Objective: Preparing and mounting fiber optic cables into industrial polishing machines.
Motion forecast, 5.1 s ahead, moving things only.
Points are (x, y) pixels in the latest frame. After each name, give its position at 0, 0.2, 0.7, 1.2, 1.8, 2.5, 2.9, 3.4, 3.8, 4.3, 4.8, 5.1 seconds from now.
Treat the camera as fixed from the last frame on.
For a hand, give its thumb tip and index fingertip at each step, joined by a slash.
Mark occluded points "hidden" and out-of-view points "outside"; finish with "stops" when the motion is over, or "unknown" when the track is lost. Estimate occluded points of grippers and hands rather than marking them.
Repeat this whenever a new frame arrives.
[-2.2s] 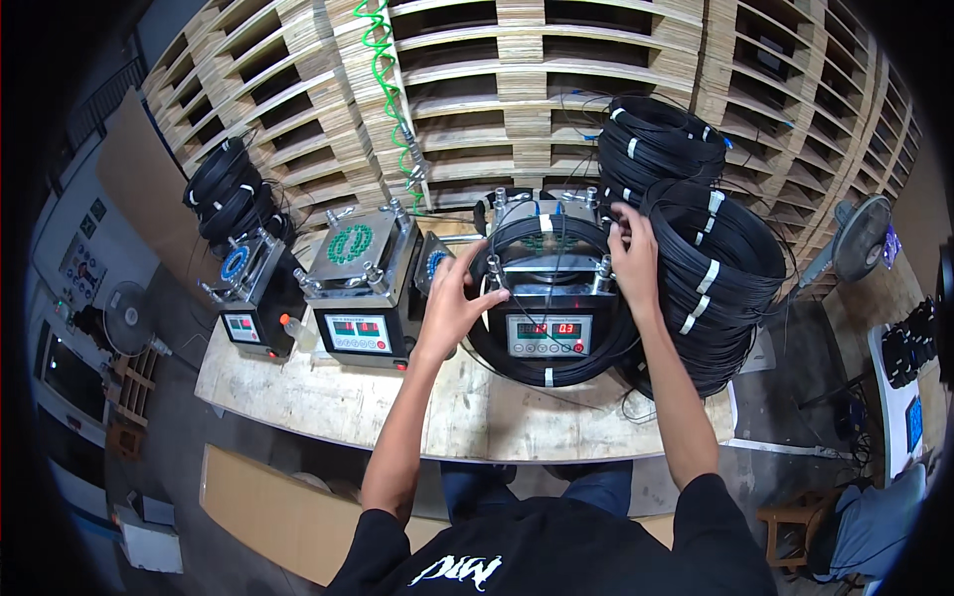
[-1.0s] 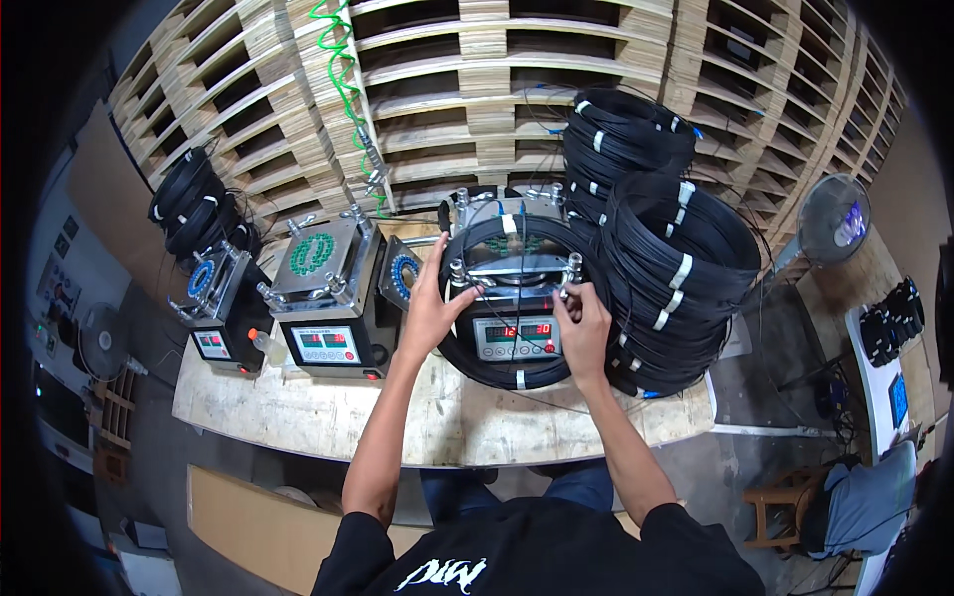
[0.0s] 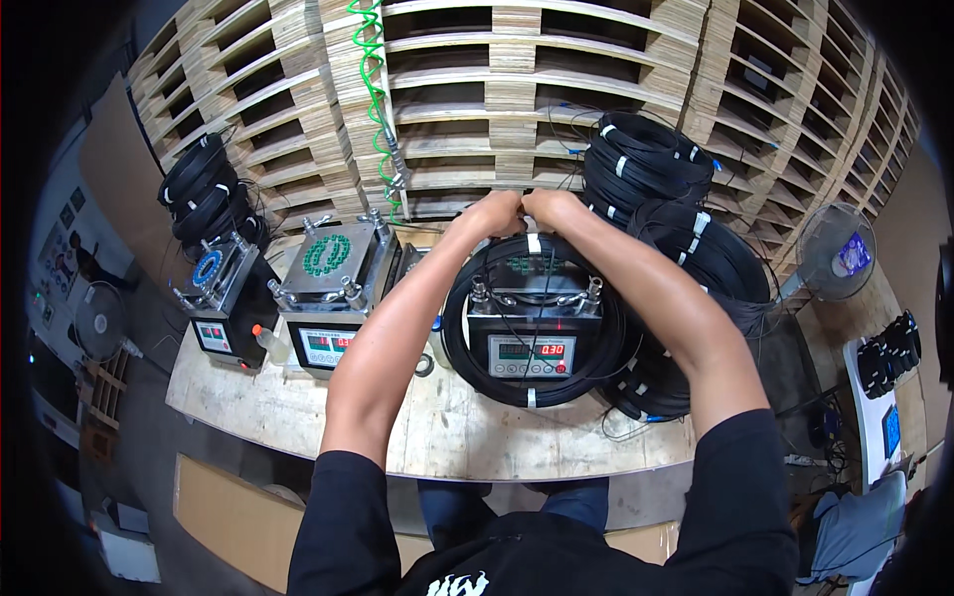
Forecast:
coiled black fiber optic cable with blue connectors: (534, 319) (533, 320) (546, 316) (528, 321) (538, 321) (536, 318) (537, 320) (538, 320) (536, 319) (537, 324) (535, 365) (515, 484)
left hand: (521, 227)/(517, 218) (520, 228)/(515, 218) (523, 232)/(518, 223) (514, 218)/(503, 216) (413, 230)/(415, 225) (553, 214)/(546, 210) (525, 227)/(525, 220) (518, 233)/(522, 223) (536, 226)/(531, 221) (523, 254)/(530, 228) (518, 283)/(515, 245) (502, 419)/(499, 393)
right hand: (541, 229)/(532, 220) (544, 229)/(531, 224) (558, 223)/(558, 216) (541, 231)/(545, 222) (614, 230)/(606, 217) (559, 220)/(560, 195) (573, 232)/(556, 219) (582, 247)/(563, 230) (557, 260)/(556, 229) (565, 267)/(563, 233) (566, 282)/(543, 247) (530, 417)/(520, 393)

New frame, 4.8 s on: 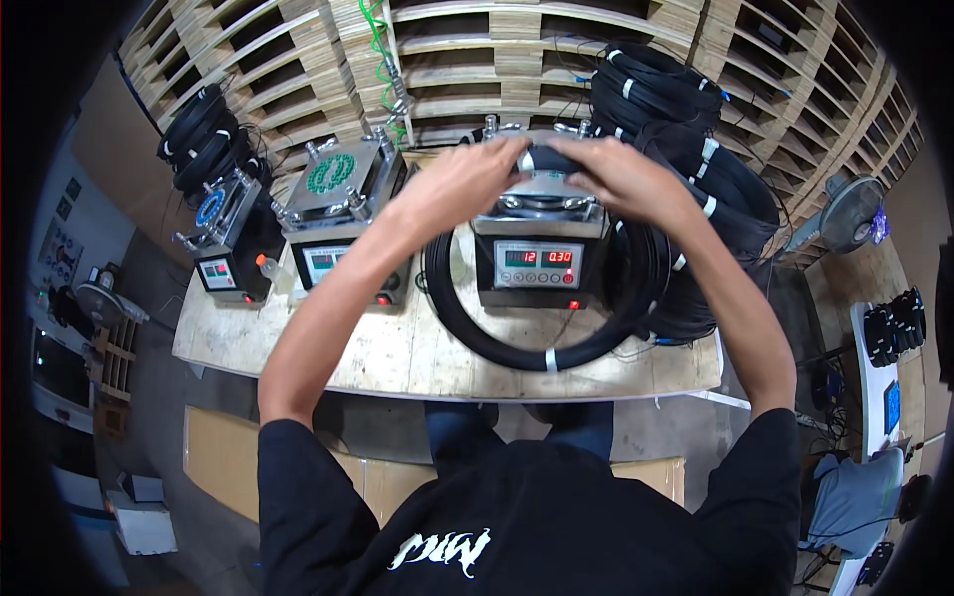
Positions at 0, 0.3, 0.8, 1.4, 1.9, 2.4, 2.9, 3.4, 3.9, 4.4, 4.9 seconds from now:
coiled black fiber optic cable with blue connectors: (543, 258) (521, 400) (520, 396) (521, 383) stops
square metal fixture plate with green sockets: (543, 177) (543, 177) (543, 177) (543, 177) (543, 177) (543, 153) (518, 106) (491, 107) (483, 101) stops
metal spray gun on green hose: (398, 92) (398, 92) (398, 92) (398, 92) (398, 92) (398, 92) (398, 92) (398, 92) (398, 92) (408, 94) (372, 77)
left hand: (524, 180)/(521, 145) (508, 330)/(506, 302) (503, 336)/(506, 316) (502, 325)/(498, 315) (458, 199)/(457, 195) (528, 195)/(505, 160) (491, 145)/(485, 143) (485, 153)/(482, 157) (446, 150)/(457, 135) (417, 70)/(420, 64) (349, 34)/(373, 38)
right hand: (573, 182)/(550, 149) (537, 330)/(527, 306) (533, 336)/(528, 315) (538, 328)/(532, 309) (591, 193)/(588, 185) (576, 139)/(576, 148) (536, 67)/(558, 76) (509, 71)/(523, 74) (563, 112)/(554, 106) (613, 163)/(605, 160) (580, 116)/(570, 108)

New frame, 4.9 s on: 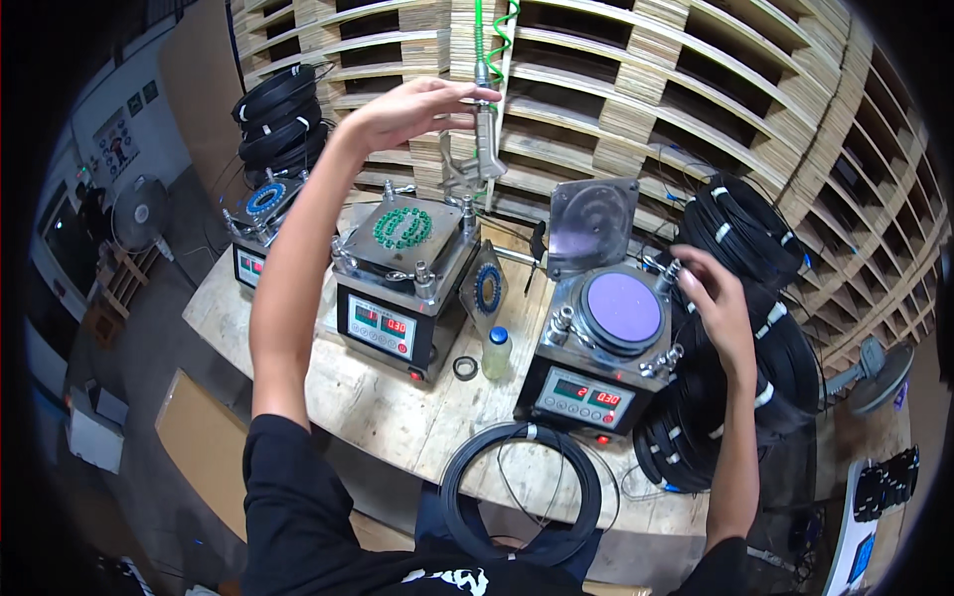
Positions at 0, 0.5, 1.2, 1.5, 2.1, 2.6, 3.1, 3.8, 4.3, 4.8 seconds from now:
metal spray gun on green hose: (483, 146) (652, 305) (731, 352) (716, 351) (676, 313) (700, 231) (683, 230) (740, 346) (769, 375) (778, 378)
round purple polishing pad: (622, 307) (622, 307) (622, 307) (622, 307) (622, 307) (622, 307) (622, 307) (622, 307) (633, 311) (645, 291)
left hand: (475, 87)/(496, 100) (579, 130)/(618, 165) (558, 263)/(564, 256) (560, 255)/(562, 251) (556, 255)/(553, 252) (563, 256)/(562, 253) (561, 256)/(560, 252) (561, 250)/(549, 235) (621, 335)/(625, 314) (621, 307)/(648, 306)
right hand: (683, 276)/(674, 261) (617, 284)/(572, 246) (696, 335)/(689, 304) (680, 334)/(683, 303) (650, 300)/(649, 270) (676, 216)/(667, 197) (660, 228)/(648, 214) (708, 339)/(695, 319) (735, 363)/(720, 345) (738, 362)/(724, 345)

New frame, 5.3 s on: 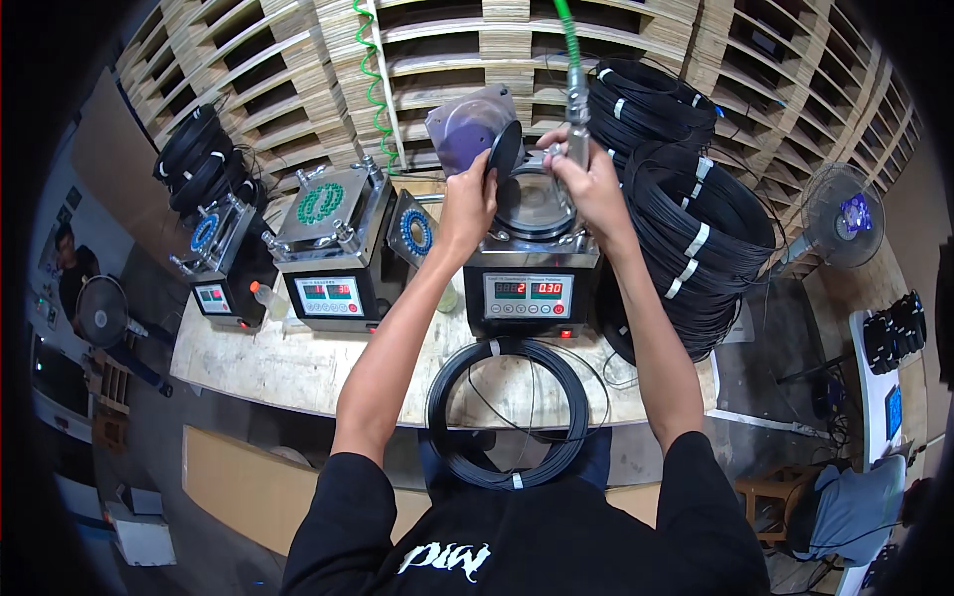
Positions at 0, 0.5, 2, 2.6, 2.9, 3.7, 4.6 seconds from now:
metal spray gun on green hose: (575, 149) (577, 146) (460, 162) (336, 116) (339, 136) hidden (391, 123)
round purple polishing pad: (505, 152) (507, 156) (531, 199) stops
clear plastic bottle with blue cap: (447, 298) (447, 298) (447, 298) (447, 298) (447, 298) (434, 274) (532, 139)
left hand: (491, 172)/(492, 153) (491, 171)/(491, 154) (487, 120)/(504, 111) (346, 85)/(338, 85) (344, 100)/(339, 98) (448, 285)/(424, 264) (537, 166)/(545, 158)
right hand: (551, 160)/(540, 149) (580, 161)/(570, 154) (544, 188)/(528, 192) (600, 213)/(593, 208) (600, 218)/(592, 213) (590, 206)/(581, 202) (607, 224)/(597, 214)

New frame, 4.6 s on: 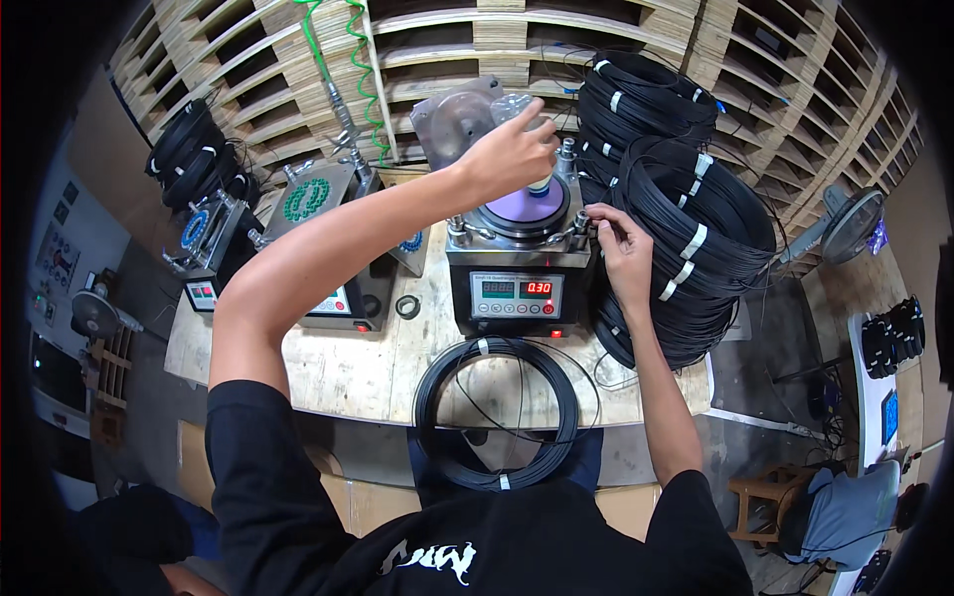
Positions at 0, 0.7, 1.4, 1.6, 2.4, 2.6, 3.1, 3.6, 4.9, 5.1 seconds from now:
square metal fixture plate with green sockets: (455, 125) (455, 125) (455, 125) (455, 125) (455, 125) (455, 125) (455, 125) (469, 132) (522, 187) (517, 185)
clear plastic bottle with blue cap: (522, 134) (519, 137) (505, 124) (517, 137) (397, 229) (415, 274) (425, 274) stops
left hand: (528, 161)/(538, 153) (521, 169)/(532, 161) (521, 151)/(524, 144) (519, 165)/(530, 157) (417, 231)/(387, 212) (432, 273)/(402, 254) (438, 235)/(411, 192) (452, 179)/(450, 184) (473, 195)/(469, 178) (468, 194)/(465, 179)
right hand: (601, 223)/(591, 212) (600, 223)/(590, 210) (595, 224)/(586, 210) (601, 224)/(592, 209) (608, 222)/(595, 209) (603, 221)/(591, 209) (600, 200)/(589, 191) (447, 87)/(456, 93) (567, 189)/(571, 173) (563, 187)/(566, 174)

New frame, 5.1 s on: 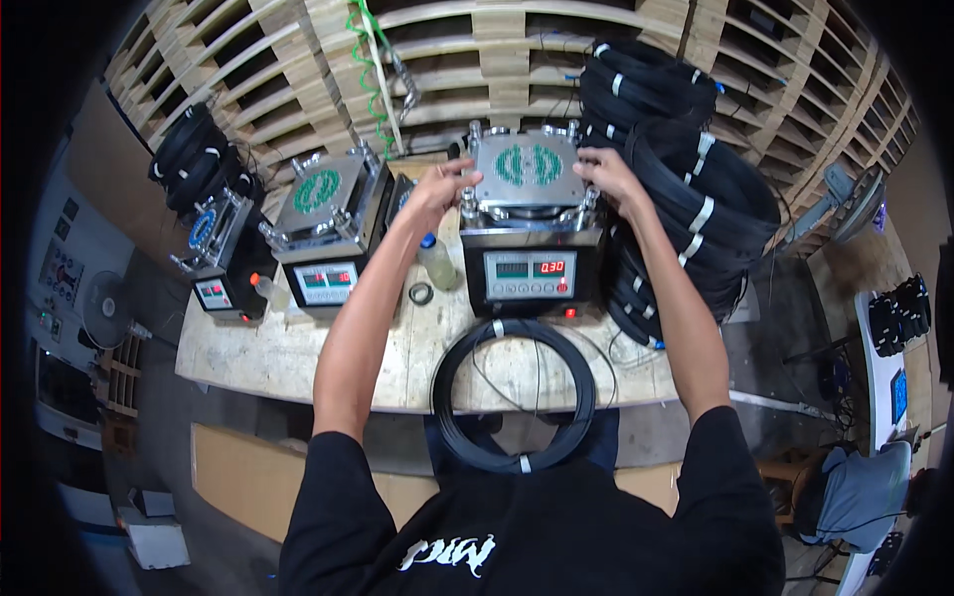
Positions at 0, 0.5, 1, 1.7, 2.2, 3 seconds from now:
coiled black fiber optic cable with blue connectors: (513, 396) (517, 395) (514, 401) (302, 288) (288, 231) (288, 251)
left hand: (479, 179)/(475, 165) (478, 325)/(464, 309) (482, 348)/(470, 335) (283, 237)/(273, 219) (297, 187)/(300, 165) (303, 197)/(315, 169)
right hand: (572, 169)/(574, 157) (570, 331)/(575, 319) (536, 351)/(546, 325) (344, 213)/(334, 185) (340, 173)/(331, 151) (361, 195)/(359, 173)

